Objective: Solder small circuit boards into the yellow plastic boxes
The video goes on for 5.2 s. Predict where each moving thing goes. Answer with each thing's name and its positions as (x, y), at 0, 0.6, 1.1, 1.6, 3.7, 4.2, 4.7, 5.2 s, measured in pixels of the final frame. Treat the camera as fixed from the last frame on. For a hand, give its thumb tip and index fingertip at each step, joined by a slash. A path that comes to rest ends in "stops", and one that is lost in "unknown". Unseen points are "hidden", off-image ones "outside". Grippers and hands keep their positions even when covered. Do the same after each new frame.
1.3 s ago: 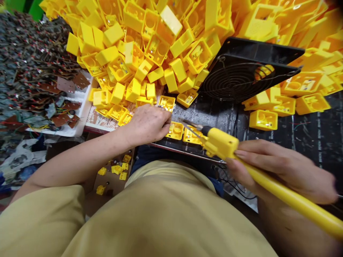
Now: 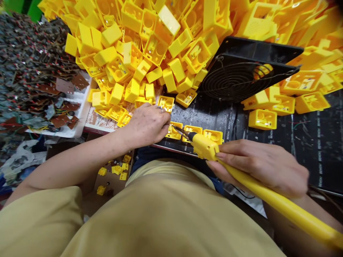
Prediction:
yellow soldering gun: (206, 148) (221, 145) (215, 154) (207, 152) hidden hidden hidden (216, 122)
yellow plastic box: (213, 137) (213, 137) (213, 137) (213, 137) (213, 137) (213, 137) (203, 134) (194, 132)
yellow plastic box: (166, 104) (166, 104) (166, 104) (166, 104) (166, 104) (166, 104) (166, 104) (144, 107)
left hand: (166, 123)/(162, 125) (167, 123)/(164, 125) (165, 129)/(162, 133) (168, 130)/(162, 131) (168, 130)/(163, 133) (172, 139)/(181, 127) (159, 110)/(170, 106) (150, 112)/(149, 99)
right hand: (210, 161)/(218, 163) (225, 159)/(228, 146) (223, 168)/(227, 168) (213, 163)/(222, 165) unknown

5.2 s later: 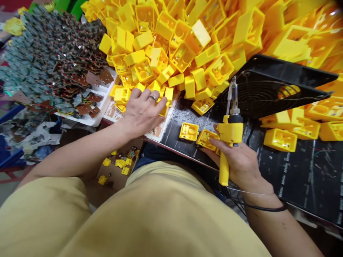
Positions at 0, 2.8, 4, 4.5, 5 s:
yellow soldering gun: (230, 133) hidden (218, 126) (202, 120) (226, 155)
yellow plastic box: (189, 131) (175, 136) (170, 144) (170, 134) (178, 133)
yellow plastic box: (208, 140) hidden (191, 137) (191, 137) (194, 135)
left hand: (166, 113)/(166, 101) (182, 121)/(181, 122) (164, 140)/(173, 142) (167, 127)/(168, 128) (171, 125)/(168, 126)

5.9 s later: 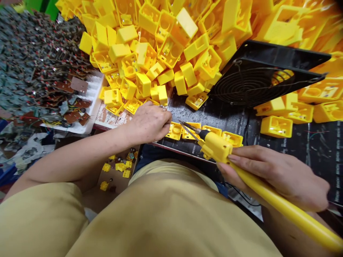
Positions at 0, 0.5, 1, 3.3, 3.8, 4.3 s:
yellow soldering gun: (217, 147) hidden hidden hidden (211, 118) (235, 113)
yellow plastic box: (174, 131) (174, 131) (172, 128) hidden (151, 108) (151, 108)
yellow plastic box: (212, 132) (212, 132) (212, 132) (212, 132) (192, 135) (189, 134)
yellow plastic box: (232, 140) (232, 140) (232, 140) (232, 140) (222, 139) (212, 138)
left hand: (168, 123)/(163, 124) (164, 122)/(164, 123) (162, 126)/(162, 129) (167, 130)/(165, 131) (137, 122)/(133, 116) (73, 107)/(77, 100)

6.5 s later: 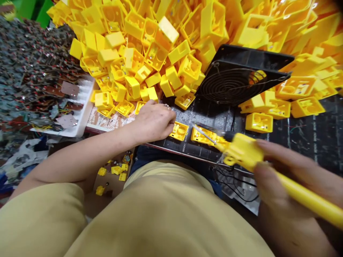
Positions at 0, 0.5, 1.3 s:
yellow soldering gun: (244, 152) (209, 150) (209, 149)
right hand: (244, 165)/(254, 144) (211, 163)/(217, 164) (210, 162)/(220, 162)

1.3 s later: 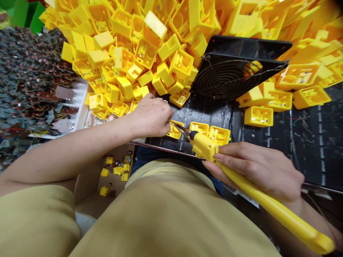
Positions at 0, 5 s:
left hand: (166, 122)/(162, 124) (165, 132)/(163, 136)

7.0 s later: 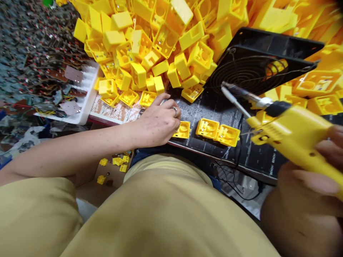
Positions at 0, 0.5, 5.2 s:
yellow soldering gun: hidden (290, 123) (233, 152)
yellow plastic box: (182, 130) (191, 133) (188, 127)
left hand: (179, 125)/(170, 129) (180, 134)/(200, 121) (177, 125)/(172, 127)

